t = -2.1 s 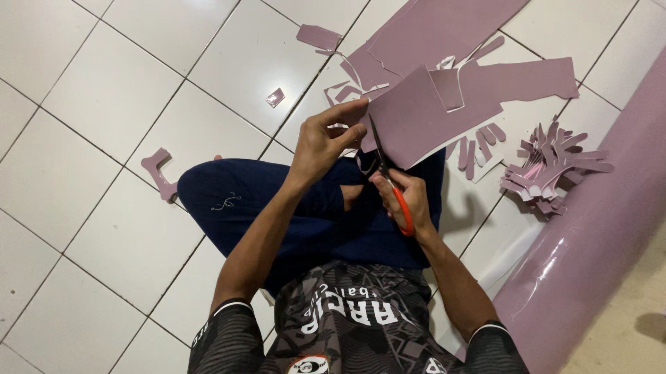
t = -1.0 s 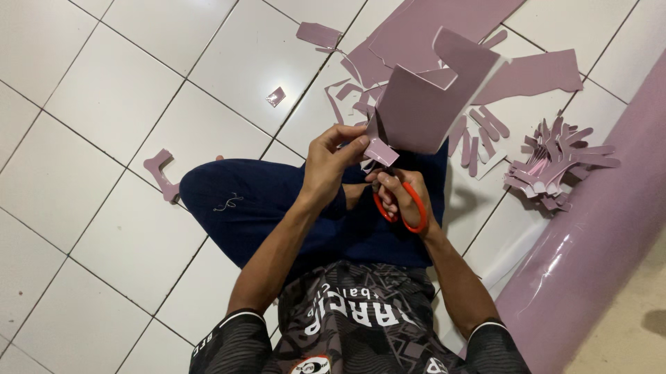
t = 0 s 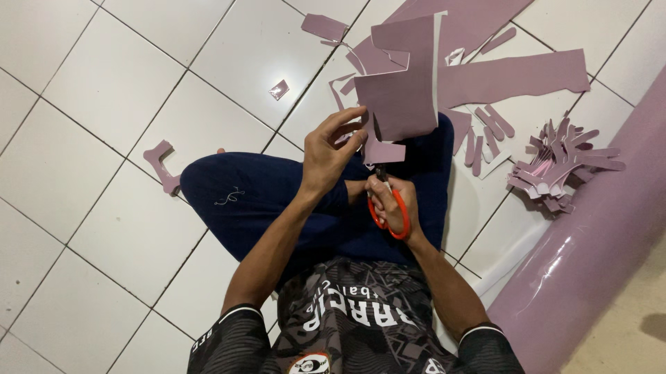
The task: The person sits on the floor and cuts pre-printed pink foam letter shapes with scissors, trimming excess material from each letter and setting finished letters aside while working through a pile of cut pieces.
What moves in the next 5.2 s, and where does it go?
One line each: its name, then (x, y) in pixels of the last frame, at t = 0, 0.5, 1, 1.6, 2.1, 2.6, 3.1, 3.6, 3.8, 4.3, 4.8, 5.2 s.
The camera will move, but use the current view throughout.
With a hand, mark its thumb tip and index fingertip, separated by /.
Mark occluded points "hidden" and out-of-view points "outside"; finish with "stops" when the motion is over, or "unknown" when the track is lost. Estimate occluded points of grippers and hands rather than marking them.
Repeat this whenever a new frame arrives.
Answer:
orange-handled scissors: (384, 187) (386, 186) (380, 190) (383, 188) (360, 175) (353, 177) (342, 172) (348, 166) (357, 165) (357, 177) (361, 176) (406, 147)
long pink foam strip: (453, 85) (447, 86) (437, 87) (427, 89) (415, 89) (412, 90) (408, 91) (409, 90) (398, 91) stops
pink C-shaped foam letter: hidden hidden hidden hidden hidden hidden hidden (304, 187) (308, 176) (297, 193) (341, 186) (337, 165)
left hand: (366, 134)/(365, 109) (366, 141)/(364, 114) (350, 124)/(344, 94) (337, 130)/(340, 110) (332, 141)/(328, 120) (334, 144)/(331, 123) (290, 152)/(302, 131) (285, 148)/(299, 134) (293, 140)/(288, 132) (308, 152)/(306, 145) (330, 159)/(329, 153) (358, 156)/(357, 144)
right hand: (373, 179)/(367, 192) (373, 175)/(362, 176) (365, 180)/(367, 196) (361, 171)/(352, 173) (354, 170)/(343, 180) (345, 172)/(340, 188) (340, 179)/(330, 181) (339, 170)/(343, 185) (347, 168)/(343, 173) (349, 184)/(339, 178) (362, 166)/(345, 182) (377, 150)/(384, 139)

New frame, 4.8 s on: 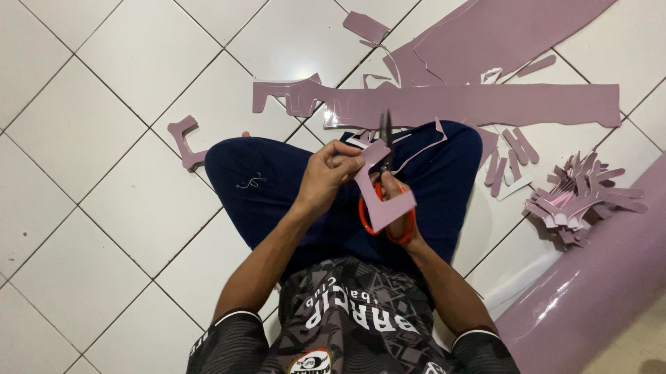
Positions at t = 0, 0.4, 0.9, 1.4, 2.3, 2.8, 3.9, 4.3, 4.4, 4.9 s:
orange-handled scissors: (387, 182) (437, 160) (402, 180) (401, 181) (411, 181) (410, 177) (406, 178) stops
pink C-shaped foam letter: (366, 189) (365, 167) (349, 112) (348, 117) (367, 149) (370, 156) (364, 107) (386, 107) (392, 108) (396, 122)
left hand: (360, 161)/(359, 154) (389, 162)/(389, 150) (381, 128)/(372, 94) (382, 134)/(373, 99) (391, 147)/(388, 136) (394, 153)/(390, 143) (389, 149)/(379, 124) (386, 149)/(383, 108) (383, 144)/(383, 111) (386, 146)/(387, 128)
right hand: (390, 172)/(369, 186) (407, 158)/(416, 148) (395, 182)/(385, 169) (392, 181)/(381, 174) (398, 178)/(391, 186) (395, 174)/(387, 182) (393, 178)/(381, 174) (394, 182)/(386, 183) (392, 185)/(387, 188) (395, 180)/(381, 175)

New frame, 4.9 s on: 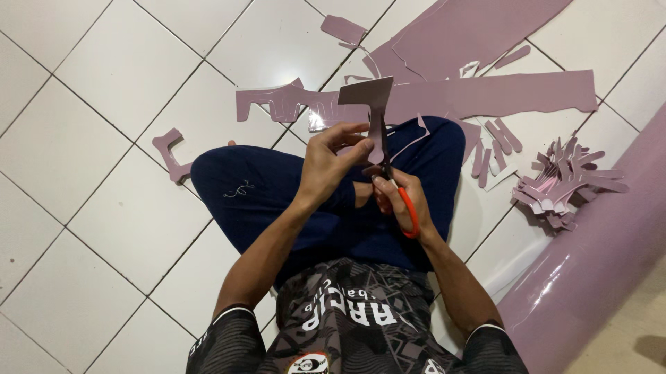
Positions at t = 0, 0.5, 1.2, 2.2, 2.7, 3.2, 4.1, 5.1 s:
pink C-shaped foam letter: (376, 119) (372, 125) (380, 139) (376, 174) (372, 181) (352, 166) (340, 144) (352, 155)
right hand: (380, 177)/(367, 174) (375, 184)/(368, 191) (379, 179)/(373, 190) (386, 179)/(376, 171) (388, 183)/(381, 174) (376, 171)/(368, 166) (380, 176)/(370, 173) (384, 175)/(382, 195)

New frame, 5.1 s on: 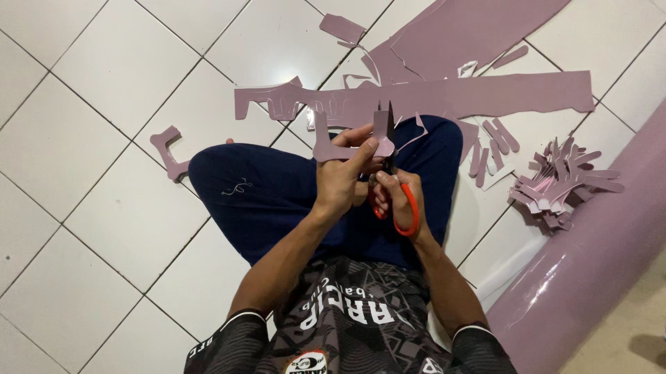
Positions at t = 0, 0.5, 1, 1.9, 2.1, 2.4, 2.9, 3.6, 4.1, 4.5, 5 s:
orange-handled scissors: (393, 177) (385, 171) (316, 189) (327, 184) (341, 184) (359, 187) (357, 185) (365, 181) (373, 172) (414, 147) (397, 172)
long pink foam strip: (418, 99) (418, 99) (418, 99) (418, 99) (422, 102) (423, 101) (436, 99) (440, 97) (463, 96) (449, 99) (449, 99)
pink C-shaped foam letter: (350, 153) (340, 153) (152, 159) (167, 156) stops
pink notched foam letter piece: hidden hidden hidden hidden hidden hidden hidden hidden (320, 133) (358, 143) (308, 98)
left hand: (372, 144)/(372, 128) (361, 149)/(354, 128) (150, 155)/(150, 158) (193, 109)/(166, 100) (268, 102)/(259, 103) (276, 96)/(263, 91) (325, 126)/(318, 104) (346, 151)/(338, 126) (352, 164)/(346, 137) (366, 178)/(362, 149) (343, 129)/(338, 115)
right hand: (382, 173)/(380, 193) (375, 168)/(365, 178) (307, 191)/(304, 200) (317, 185)/(315, 194) (327, 192)/(329, 184) (347, 192)/(350, 197) (350, 182)/(343, 187) (358, 177)/(352, 190) (374, 167)/(364, 184) (389, 156)/(396, 145) (386, 169)/(378, 167)

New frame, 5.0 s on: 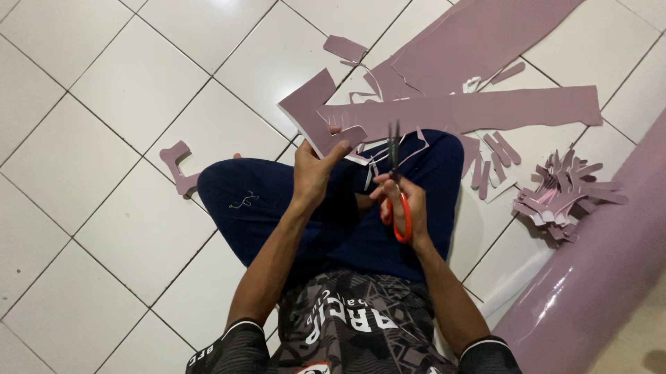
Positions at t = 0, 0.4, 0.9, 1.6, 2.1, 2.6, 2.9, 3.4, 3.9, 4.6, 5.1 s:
orange-handled scissors: (396, 184) (378, 189) (384, 194) (385, 193) (368, 196) (370, 194) (373, 196) (379, 199) stops
pink notched foam letter piece: (310, 114) (309, 120) (311, 123) (329, 101) (356, 113) (358, 109) (360, 112) (377, 130) (372, 127) (352, 132) (358, 140)
left hand: (344, 143)/(339, 130) (345, 149)/(342, 138) (346, 155)/(344, 143) (331, 135)/(320, 115) (335, 145)/(329, 107) (339, 143)/(334, 106) (342, 146)/(335, 109) (345, 151)/(347, 139) (347, 158)/(348, 149) (347, 151)/(344, 126) (354, 160)/(350, 132)
right hand: (386, 182)/(378, 179) (374, 189)/(361, 190) (378, 195)/(370, 205) (373, 194)/(371, 187) (359, 200)/(349, 191) (361, 200)/(352, 192) (360, 197)/(357, 200) (364, 195)/(354, 188) (370, 192)/(356, 195) (365, 197)/(354, 195) (366, 191)/(364, 204)

